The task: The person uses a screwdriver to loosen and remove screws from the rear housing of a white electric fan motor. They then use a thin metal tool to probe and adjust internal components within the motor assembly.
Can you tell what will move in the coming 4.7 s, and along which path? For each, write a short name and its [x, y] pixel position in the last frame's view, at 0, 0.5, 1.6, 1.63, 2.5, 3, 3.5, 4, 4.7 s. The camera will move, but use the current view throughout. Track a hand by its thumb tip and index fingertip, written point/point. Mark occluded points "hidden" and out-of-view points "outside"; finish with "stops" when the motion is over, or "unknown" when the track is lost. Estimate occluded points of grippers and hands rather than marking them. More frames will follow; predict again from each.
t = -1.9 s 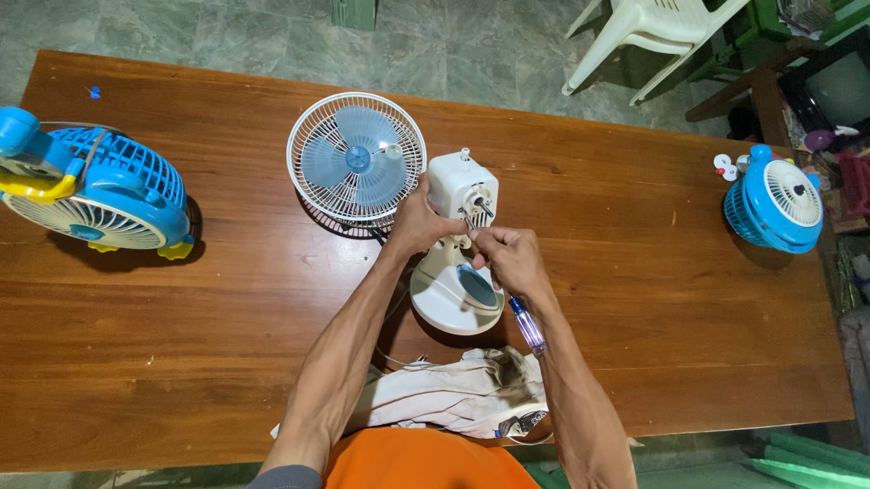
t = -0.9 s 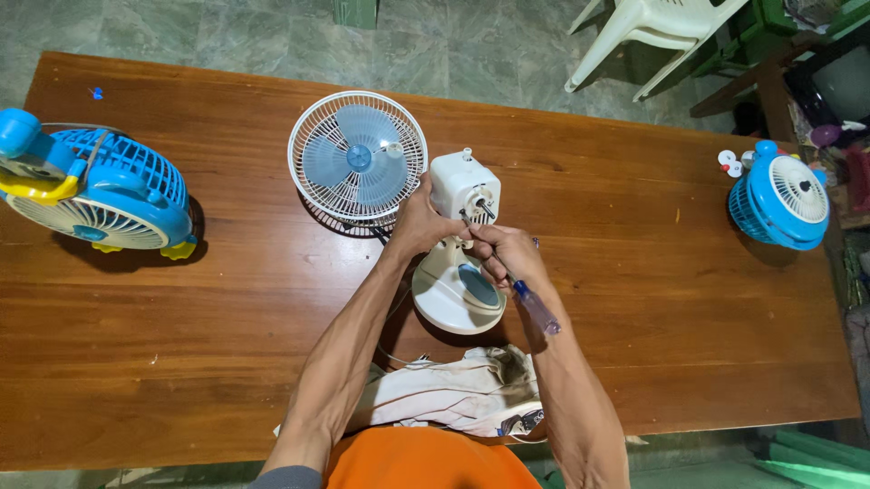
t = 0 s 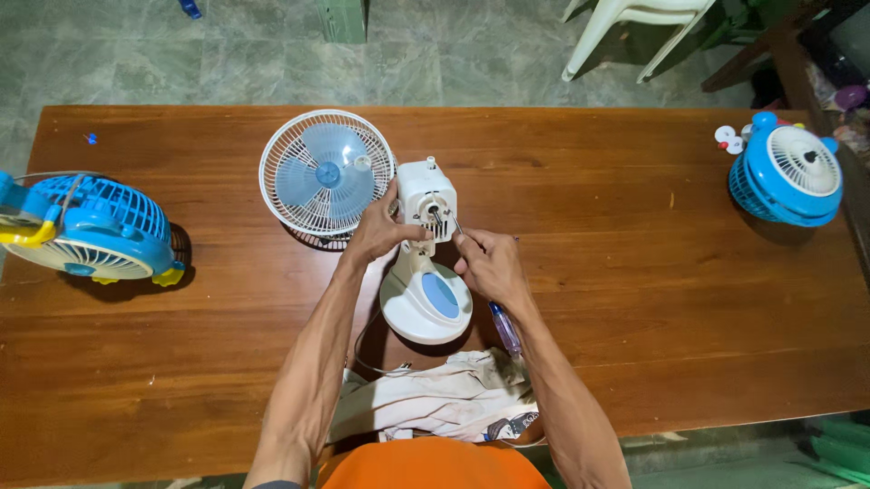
large purple-handled screwdriver: [493, 306] [491, 301] [502, 281] [502, 281] [492, 266] [501, 279] [496, 279] [497, 263] [494, 279]
right hand: [461, 238]/[452, 240] [461, 230]/[451, 236] [463, 224]/[456, 238] [463, 224]/[456, 237] [463, 217]/[448, 225] [459, 221]/[457, 240] [459, 223]/[454, 239] [462, 215]/[445, 221] [454, 224]/[447, 229]

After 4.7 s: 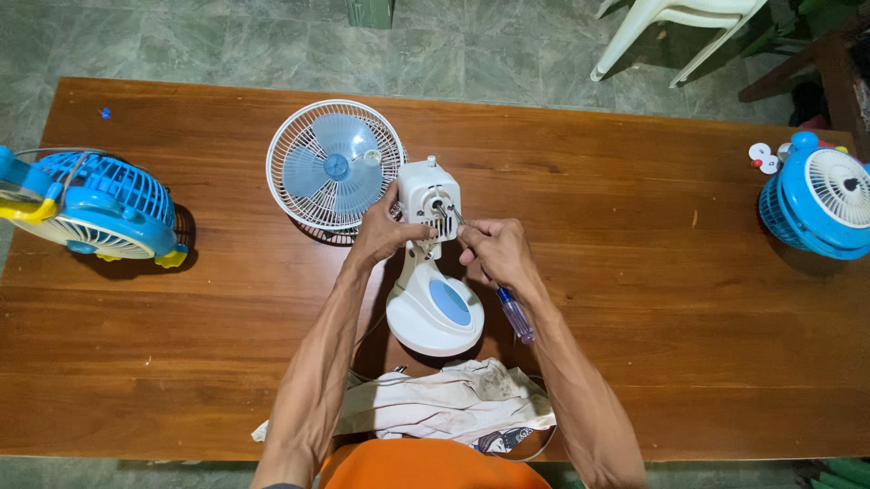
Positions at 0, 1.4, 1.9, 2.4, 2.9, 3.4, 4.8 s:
right hand: [464, 231]/[456, 235] [479, 237]/[465, 240] [468, 229]/[459, 241] [473, 227]/[462, 235] [480, 237]/[465, 244] [471, 232]/[473, 256] [485, 237]/[463, 244]

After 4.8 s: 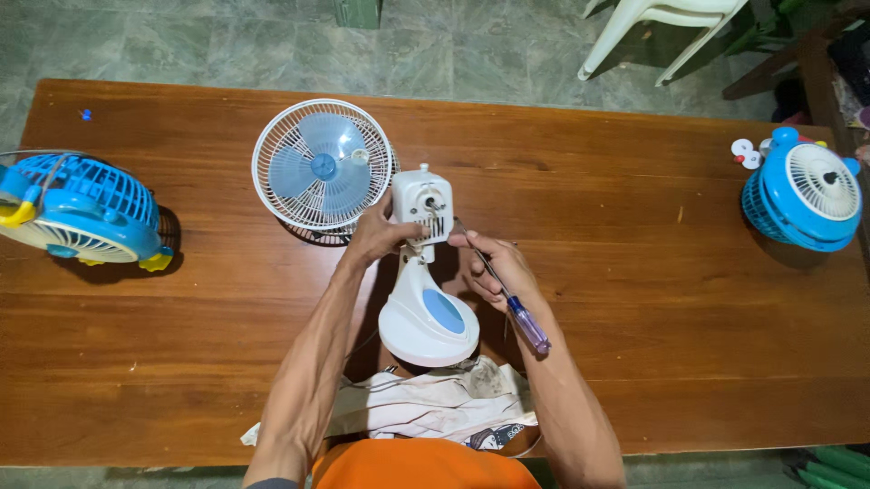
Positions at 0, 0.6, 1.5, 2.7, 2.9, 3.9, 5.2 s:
white fan body with motor and base: [419, 272] [416, 289] [419, 315] [418, 318] stops
large purple-handled screwdriver: [507, 295] [495, 294] [489, 302] [504, 302] [503, 304] [480, 322] [468, 334]
left hand: [423, 234]/[408, 190] [411, 242]/[402, 212] [419, 263]/[398, 246] [426, 273]/[407, 240] [429, 273]/[410, 241] [432, 276]/[410, 243] [436, 279]/[404, 244]
right hand: [475, 236]/[454, 243] [462, 242]/[451, 236] [449, 254]/[443, 248] [461, 262]/[446, 260] [463, 264]/[449, 265] [436, 269]/[430, 284] [435, 274]/[430, 285]

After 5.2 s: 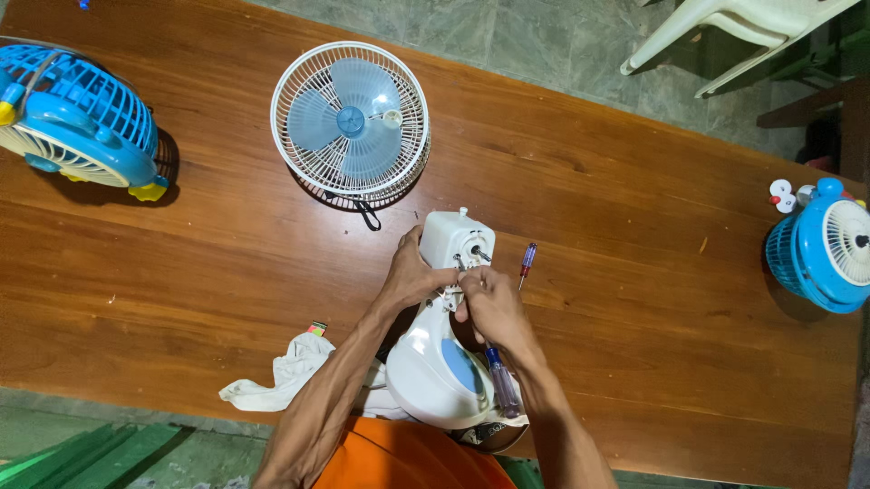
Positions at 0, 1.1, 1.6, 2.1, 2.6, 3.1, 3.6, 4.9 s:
white fan body with motor and base: [436, 318] [433, 320] [431, 318] [431, 316] [432, 316] [436, 316] [438, 315] [436, 262]
large purple-handled screwdriver: [489, 346] [528, 354] [518, 341] [521, 342] [504, 339] [512, 326] [509, 322] [504, 311]
left hand: [462, 277]/[431, 226] [453, 273]/[432, 232] [451, 272]/[429, 231] [451, 270]/[432, 229] [450, 274]/[432, 230] [463, 281]/[431, 228] [461, 278]/[431, 231] [453, 277]/[380, 221]
right hand: [467, 276]/[456, 283] [496, 285]/[484, 281] [485, 272]/[478, 293] [490, 279]/[473, 286] [467, 274]/[453, 290] [472, 272]/[453, 287] [469, 268]/[454, 272] [505, 275]/[499, 270]

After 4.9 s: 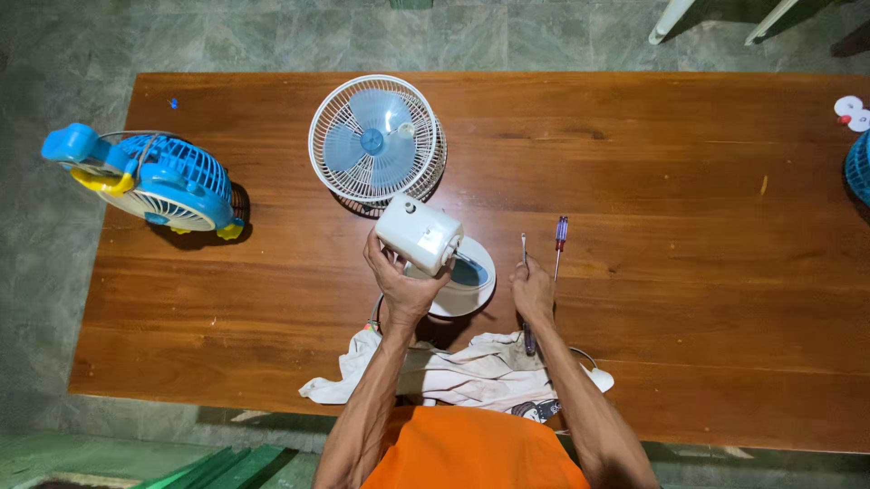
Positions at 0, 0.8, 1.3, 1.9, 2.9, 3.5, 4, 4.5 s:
white fan body with motor and base: [432, 253] [437, 262] [437, 262] [437, 262] [412, 271] [424, 269] [437, 269] [430, 248]
large purple-handled screwdriver: [526, 299] [515, 278] [513, 277] [518, 303] stops
left hand: [453, 265]/[377, 226] [441, 307]/[368, 250] [434, 315]/[378, 272] [418, 314]/[412, 298] [345, 317]/[345, 301] [436, 294]/[430, 268] [426, 292]/[419, 266] [477, 281]/[473, 273]
right hand: [522, 264]/[518, 262] [517, 280]/[517, 264] [515, 279]/[514, 271] [508, 295]/[510, 280] [427, 307]/[458, 291] [447, 311]/[456, 283] [436, 309]/[443, 283] [468, 220]/[470, 215]

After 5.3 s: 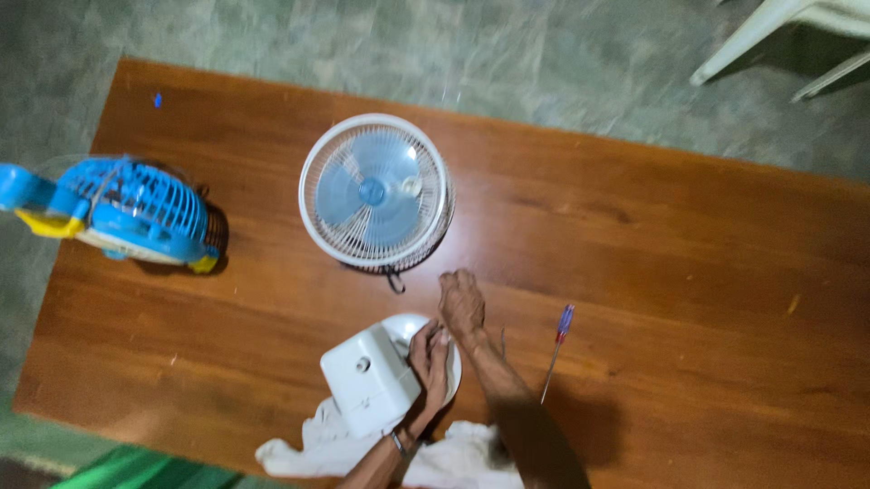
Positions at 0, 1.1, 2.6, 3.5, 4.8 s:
white fan body with motor and base: [386, 372] [364, 378] stops
thin small metal pin: hidden hidden outside [449, 451] [393, 433]
left hand: [442, 339]/[433, 322] [453, 405]/[456, 402] [392, 483]/outside [376, 451]/[388, 446] [370, 451]/[384, 433]
right hand: [444, 283]/[445, 281] [462, 421]/[462, 421] outside [460, 456]/[457, 446] [396, 426]/[399, 419]

